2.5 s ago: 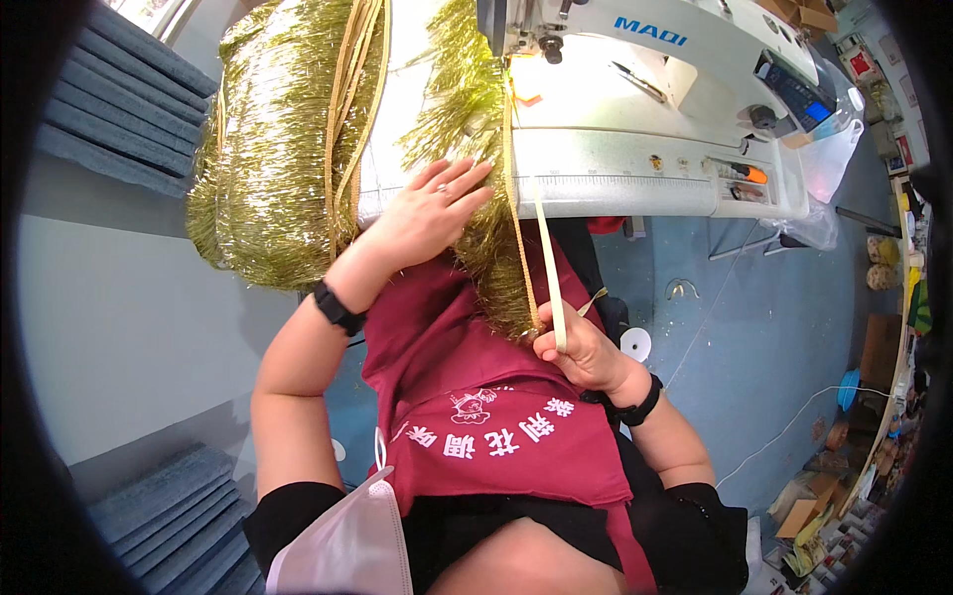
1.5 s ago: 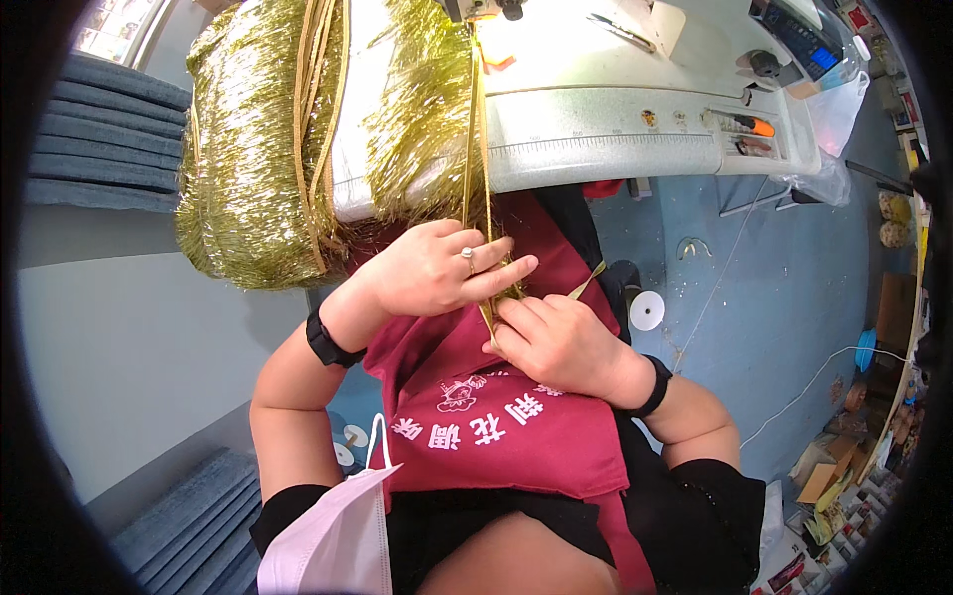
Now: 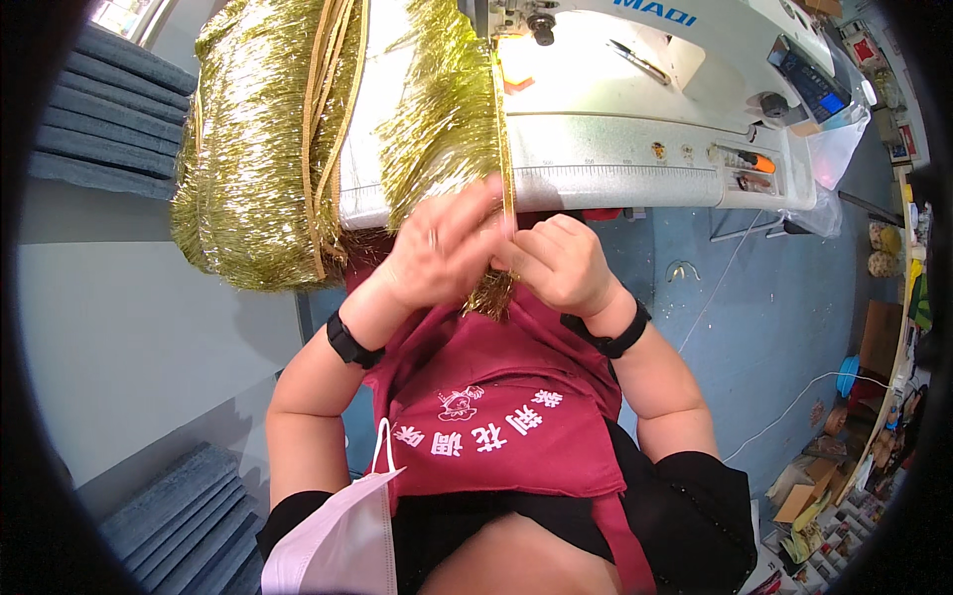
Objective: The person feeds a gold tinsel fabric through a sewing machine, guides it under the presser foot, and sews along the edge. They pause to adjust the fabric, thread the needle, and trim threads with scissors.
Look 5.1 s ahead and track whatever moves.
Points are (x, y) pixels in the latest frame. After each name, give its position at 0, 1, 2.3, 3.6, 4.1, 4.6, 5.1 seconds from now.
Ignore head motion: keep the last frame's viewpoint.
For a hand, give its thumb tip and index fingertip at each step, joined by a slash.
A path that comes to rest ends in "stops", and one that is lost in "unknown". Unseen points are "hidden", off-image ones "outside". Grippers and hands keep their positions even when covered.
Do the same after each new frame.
gold tinsel fringe strip: (444, 126) (450, 137) (459, 133) (467, 127) (467, 143) (476, 122) (484, 132)
left hand: (490, 246)/(524, 216) (537, 277)/(550, 238) (535, 297)/(545, 250) (540, 291)/(554, 247) (465, 90)/(496, 86) outside outside
right hand: (508, 264)/(484, 234) (531, 242)/(527, 220) (529, 252)/(521, 228) (531, 247)/(525, 222) (524, 251)/(524, 240) (521, 257)/(524, 245) (515, 256)/(515, 246)

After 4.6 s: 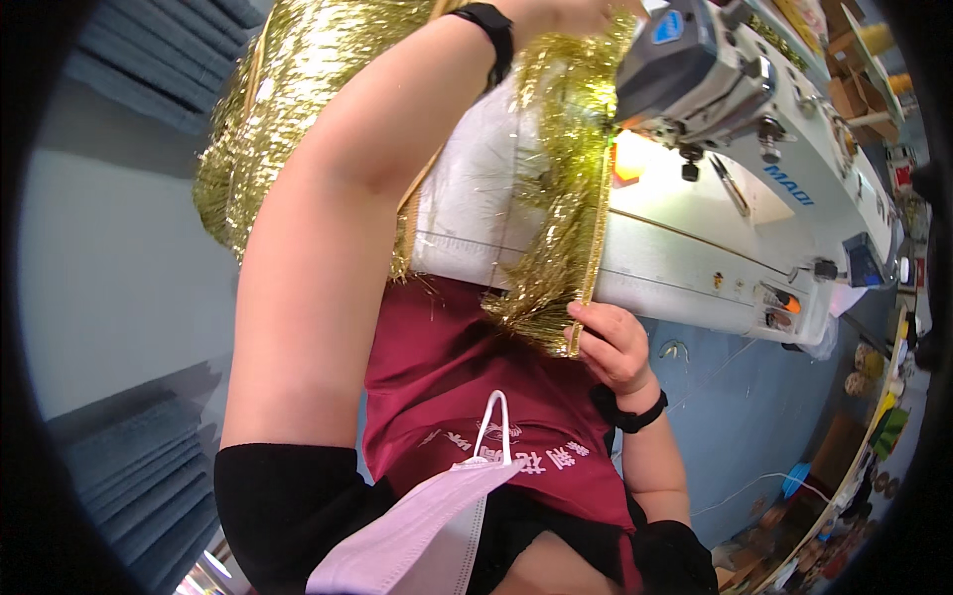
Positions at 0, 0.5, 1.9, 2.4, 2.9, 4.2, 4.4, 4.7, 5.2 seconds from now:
gold tinsel fringe strip: (569, 193) (570, 204) (576, 195) (549, 263) (574, 197) stops
left hand: (602, 21)/(621, 19) (614, 45)/(614, 39) (535, 51)/(558, 30) (556, 216)/(603, 196) (583, 41)/(593, 32) (607, 35)/(635, 16) stops
right hand: (569, 341)/(578, 335) (564, 338)/(569, 333) (571, 334)/(570, 328) (563, 333)/(565, 327) (565, 340)/(564, 334) (557, 352)/(564, 349) stops

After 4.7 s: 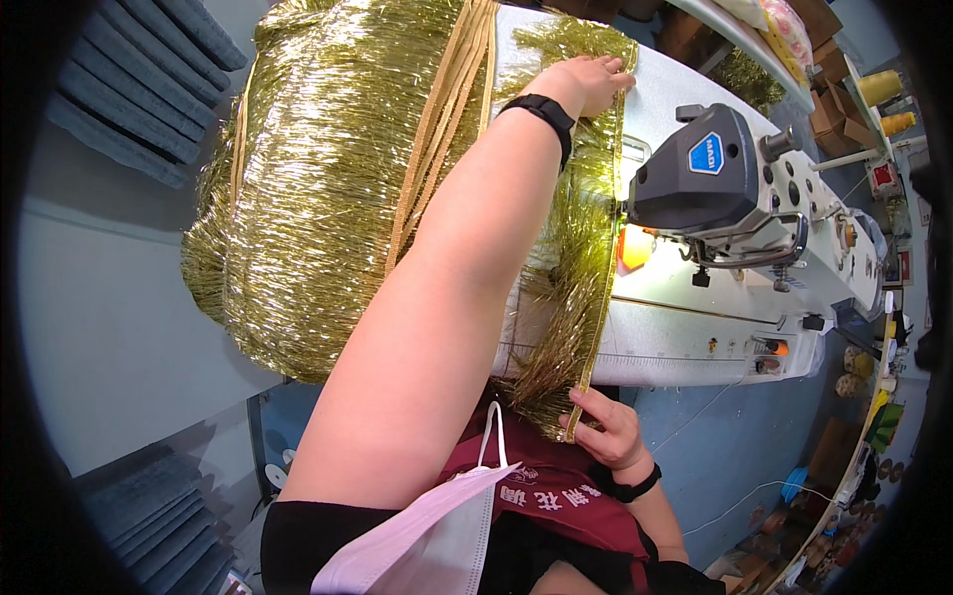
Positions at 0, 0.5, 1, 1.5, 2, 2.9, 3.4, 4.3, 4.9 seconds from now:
gold tinsel fringe strip: (578, 280) (577, 279) (576, 280) (577, 278) (564, 270) (563, 262) stops
left hand: (601, 96)/(630, 77) (601, 93)/(627, 70) (602, 94)/(628, 72) (627, 81)/(616, 69) (574, 64)/(560, 52) (576, 56)/(565, 58) (579, 55)/(565, 48) (553, 16)/(543, 0) (563, 40)/outside

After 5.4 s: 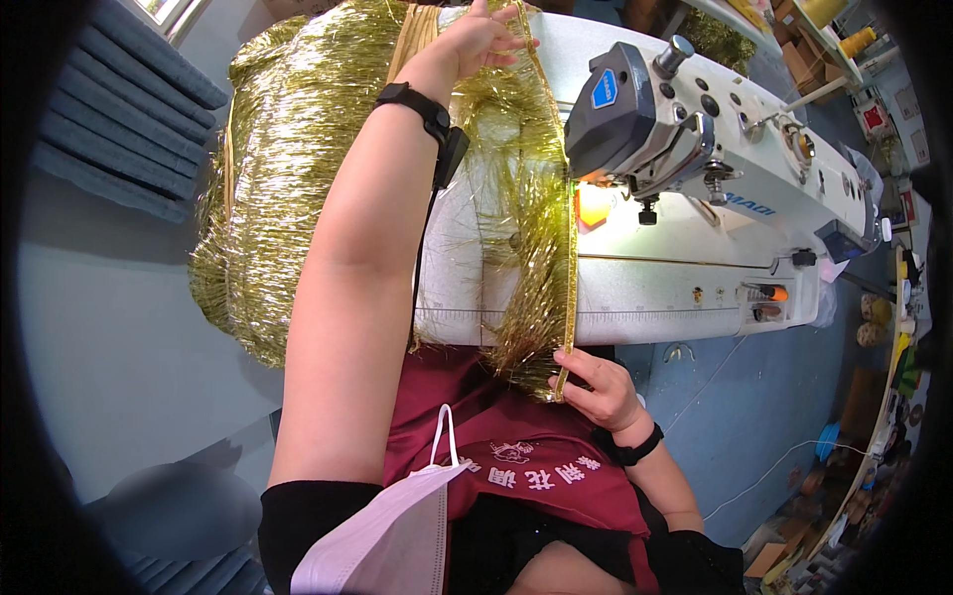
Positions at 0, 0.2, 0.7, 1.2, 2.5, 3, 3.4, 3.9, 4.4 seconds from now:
gold tinsel fringe strip: (536, 228) (535, 228) (539, 236) (543, 241) (548, 245) (550, 247) (543, 242) (535, 242) (525, 252)
gold ribbon: (572, 308) (572, 308) (578, 308) (585, 313) (591, 310) (590, 312) (580, 305) (572, 299) (559, 305)
left hand: (501, 37)/outside (500, 39)/outside (529, 46)/outside (540, 55)/outside (518, 150)/(559, 125) (522, 147)/(562, 121) (523, 129)/(561, 93) (552, 129)/(546, 85) (528, 148)/(520, 104)

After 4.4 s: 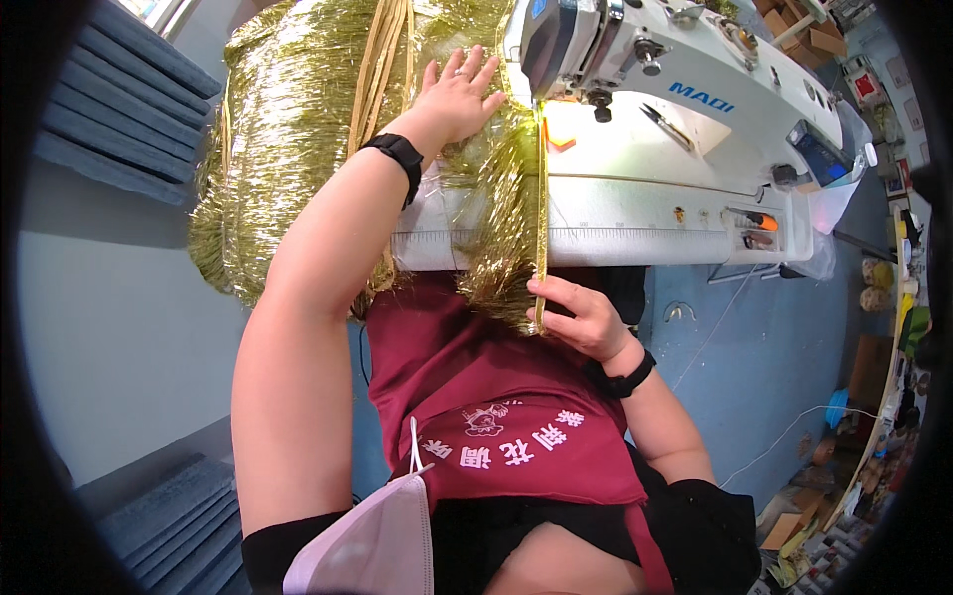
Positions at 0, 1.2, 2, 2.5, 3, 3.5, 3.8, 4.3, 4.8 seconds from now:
gold tinsel fringe strip: (503, 186) (461, 162) (475, 139) (465, 123) (454, 130) (454, 131) (492, 144) stops
gold ribbon: (542, 238) (526, 212) (546, 242) (531, 246) (538, 291) (537, 292) (552, 343) stops
left hand: (501, 94)/(491, 57) (506, 336)/(515, 280) (515, 207)/(511, 157) (516, 179)/(514, 137) (532, 145)/(525, 107) (534, 142)/(525, 101) (516, 164)/(513, 122) (423, 218)/(419, 209) (443, 189)/(438, 182)
right hand: (536, 321)/(546, 318) (502, 201)/(533, 184) (550, 194)/(558, 201) (525, 216)/(529, 191) (532, 204)/(542, 169) (532, 200)/(543, 170) (563, 215)/(568, 190) (737, 249)/(732, 241) (735, 250)/(734, 246)

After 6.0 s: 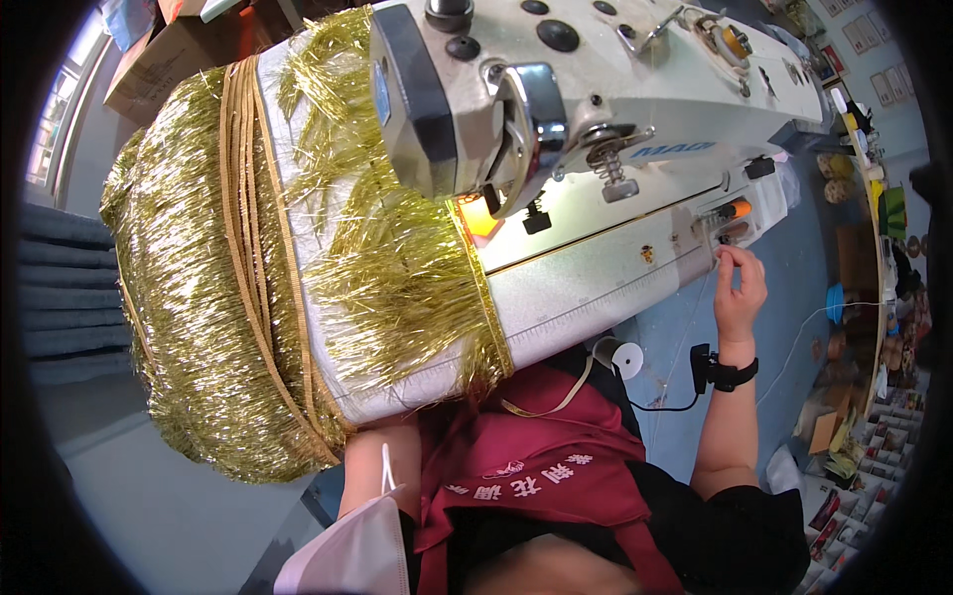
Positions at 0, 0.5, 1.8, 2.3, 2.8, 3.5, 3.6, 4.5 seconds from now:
thread snips: (617, 156) (617, 156) (617, 156) (582, 142) (653, 211) (645, 225) (643, 224) (616, 208)
metal bobbin case: hidden hidden (440, 446) (525, 206) (555, 215) (598, 236) (598, 235) (577, 219)
left hand: (359, 322)/(350, 312) (352, 333)/(343, 324) (429, 440)/(434, 447) (506, 216)/(511, 207) (544, 211)/(541, 206) (586, 242)/(593, 240) (583, 242)/(591, 240) (567, 224)/(567, 219)
right hand: (725, 254)/(724, 250) (716, 255)/(716, 253) (654, 220)/(657, 207) (593, 150)/(591, 146) (630, 220)/(626, 210) (609, 241)/(586, 233) (608, 239)/(586, 231) (581, 226)/(566, 218)

